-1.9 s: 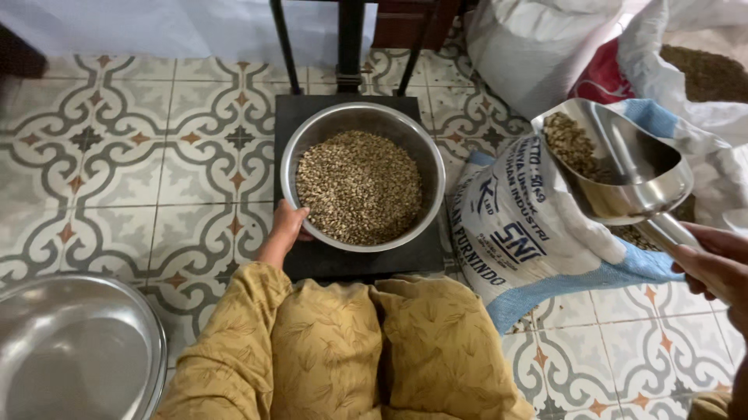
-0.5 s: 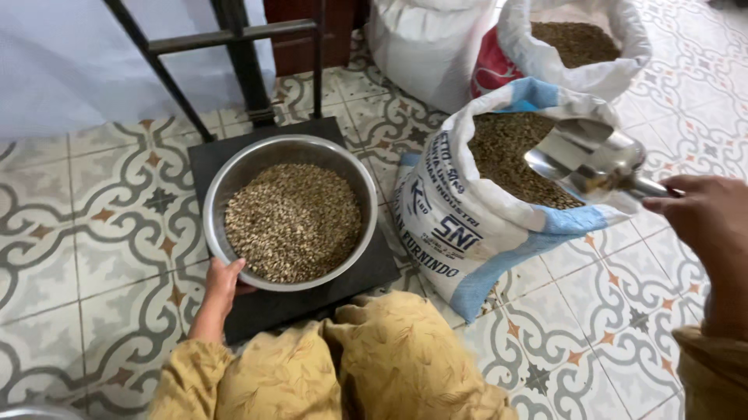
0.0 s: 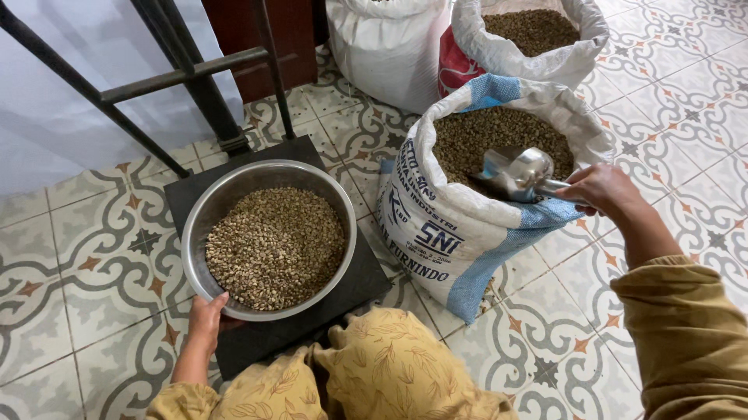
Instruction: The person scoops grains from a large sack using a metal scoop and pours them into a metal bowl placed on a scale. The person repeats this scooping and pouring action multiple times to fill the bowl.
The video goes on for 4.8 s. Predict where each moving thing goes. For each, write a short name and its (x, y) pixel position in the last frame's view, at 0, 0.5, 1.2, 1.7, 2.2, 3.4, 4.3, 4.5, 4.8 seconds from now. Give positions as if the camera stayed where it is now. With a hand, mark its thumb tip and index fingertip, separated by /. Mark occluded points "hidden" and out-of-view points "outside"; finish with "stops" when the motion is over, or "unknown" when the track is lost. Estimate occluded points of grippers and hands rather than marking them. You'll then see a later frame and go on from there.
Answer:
metal scoop: (522, 175) (497, 162) (527, 157) (377, 199) (311, 238) (523, 186) (501, 154) (523, 159) (479, 155)
right hand: (557, 193)/(561, 197) (523, 192)/(527, 184) (572, 225)/(575, 205) (438, 241)/(439, 214) (367, 251)/(355, 230) (567, 222)/(572, 217) (538, 204)/(536, 190) (558, 217)/(557, 200) (542, 212)/(538, 187)

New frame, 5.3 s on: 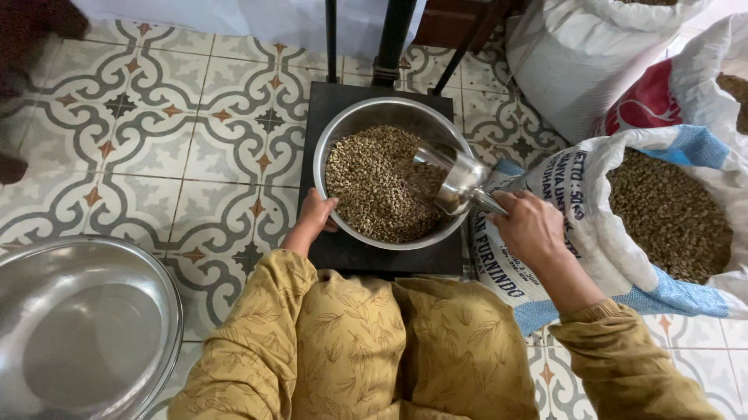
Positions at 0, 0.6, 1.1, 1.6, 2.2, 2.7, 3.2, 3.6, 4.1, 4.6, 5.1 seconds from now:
metal scoop: (452, 181) (636, 161) (692, 258) (648, 221) (681, 216) (684, 205) (461, 185) (466, 173) (708, 229) (675, 256) (637, 217)
right hand: (490, 218)/(493, 198) (687, 258)/(711, 226) (738, 302)/(738, 303) (667, 261)/(667, 256) (697, 282)/(699, 271) (733, 297)/(732, 271) (506, 224)/(511, 202) (515, 205)/(520, 180) outside (726, 297)/(716, 299) (654, 257)/(659, 253)

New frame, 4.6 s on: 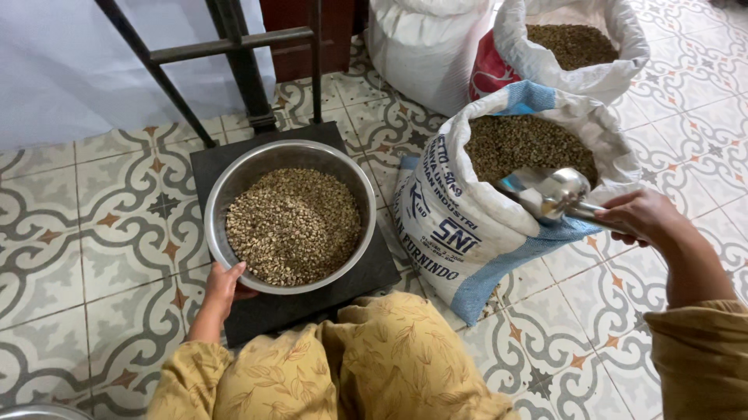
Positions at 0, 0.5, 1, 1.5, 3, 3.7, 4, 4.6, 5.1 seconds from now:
metal scoop: (549, 194) (515, 170) (545, 160) (486, 170) (595, 194) (545, 168) (561, 167) (482, 163) (347, 214)
right hand: (596, 212)/(592, 217) (540, 199)/(544, 193) (575, 216)/(576, 203) (554, 229)/(548, 203) (632, 217)/(648, 214) (564, 194)/(570, 192) (585, 216)/(588, 205) (544, 227)/(544, 201) (402, 233)/(395, 212)

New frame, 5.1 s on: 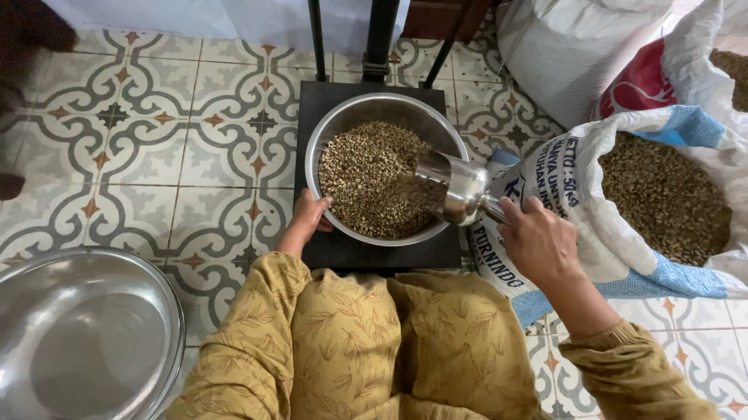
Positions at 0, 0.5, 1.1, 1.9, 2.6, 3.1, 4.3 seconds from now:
metal scoop: (453, 189) (625, 163) (694, 255) (675, 202) (657, 186) (475, 189) (695, 250)
right hand: (504, 227)/(504, 204) (695, 257)/(713, 221) outside (689, 262)/(694, 251) (704, 280)/(711, 256) (526, 239)/(531, 216) (744, 287)/(743, 304)

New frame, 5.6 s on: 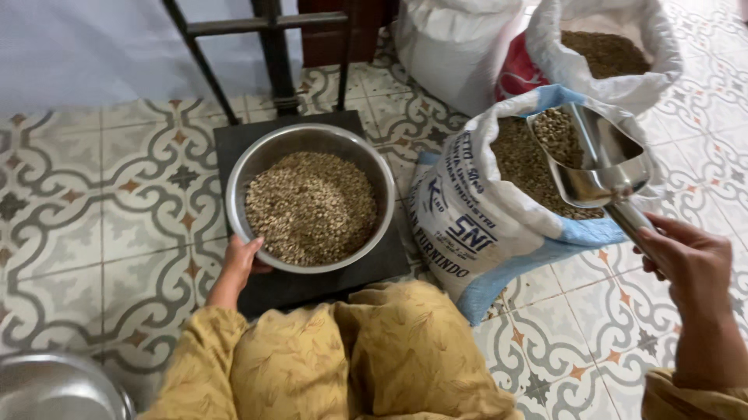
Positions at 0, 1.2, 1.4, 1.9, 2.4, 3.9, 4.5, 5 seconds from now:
metal scoop: (593, 159) (335, 220) (324, 220) (324, 163) (339, 194) (625, 147) (613, 175) (606, 208)
right hand: (641, 230)/(646, 212) (389, 225)/(376, 213) (377, 225)/(362, 209) (367, 164)/(359, 153) (382, 208)/(370, 195) (681, 151)/(699, 172) (676, 192)/(685, 194) (652, 234)/(665, 234)

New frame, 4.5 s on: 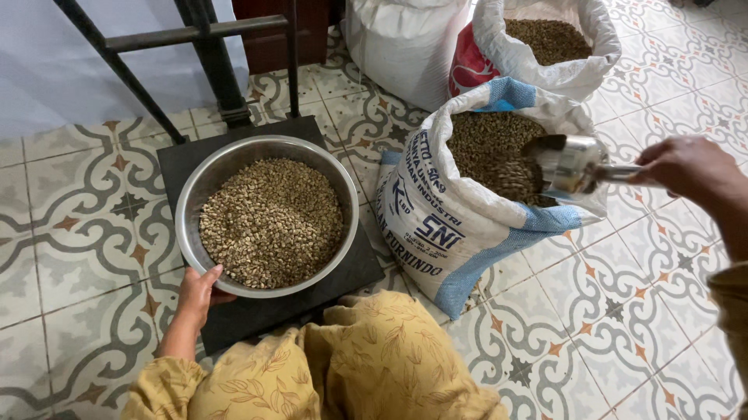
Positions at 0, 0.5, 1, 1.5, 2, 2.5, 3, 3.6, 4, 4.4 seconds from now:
metal scoop: (569, 165) (566, 196) (558, 189) (555, 172) (415, 171) (318, 197) (443, 111) (546, 192) (525, 177) (534, 170)
right hand: (627, 177)/(635, 178) (610, 217)/(621, 216) (576, 232)/(582, 237) (571, 231)/(573, 223) (471, 224)/(470, 209) (366, 202)/(366, 185) (507, 169)/(507, 138) (586, 214)/(600, 231) (546, 205)/(552, 216) (556, 217)/(555, 210)

